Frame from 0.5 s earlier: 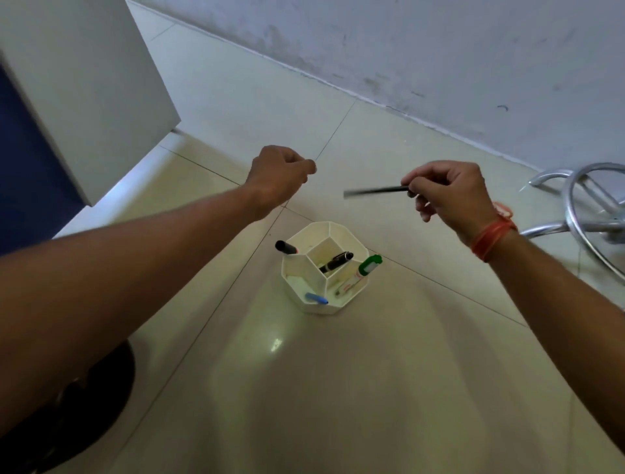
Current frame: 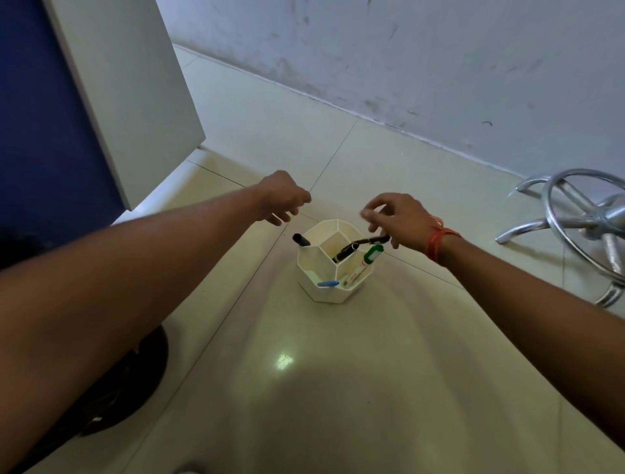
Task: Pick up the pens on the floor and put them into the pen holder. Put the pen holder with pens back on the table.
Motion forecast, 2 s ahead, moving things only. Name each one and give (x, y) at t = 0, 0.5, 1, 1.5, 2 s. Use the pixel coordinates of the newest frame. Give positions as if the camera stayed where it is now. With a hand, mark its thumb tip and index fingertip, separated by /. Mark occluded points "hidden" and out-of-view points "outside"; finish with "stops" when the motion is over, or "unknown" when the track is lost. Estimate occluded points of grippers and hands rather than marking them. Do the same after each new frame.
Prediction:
thin black pen: (370, 240) (364, 249) (429, 148) hidden hidden
cream pen holder with pens: (334, 261) (335, 261) (378, 162) hidden hidden
left hand: (310, 198)/(301, 205) (307, 149)/(302, 154) (317, 96)/(305, 103) unknown
right hand: (365, 214)/(366, 215) (335, 309)/(345, 280) (376, 197)/(398, 191) unknown

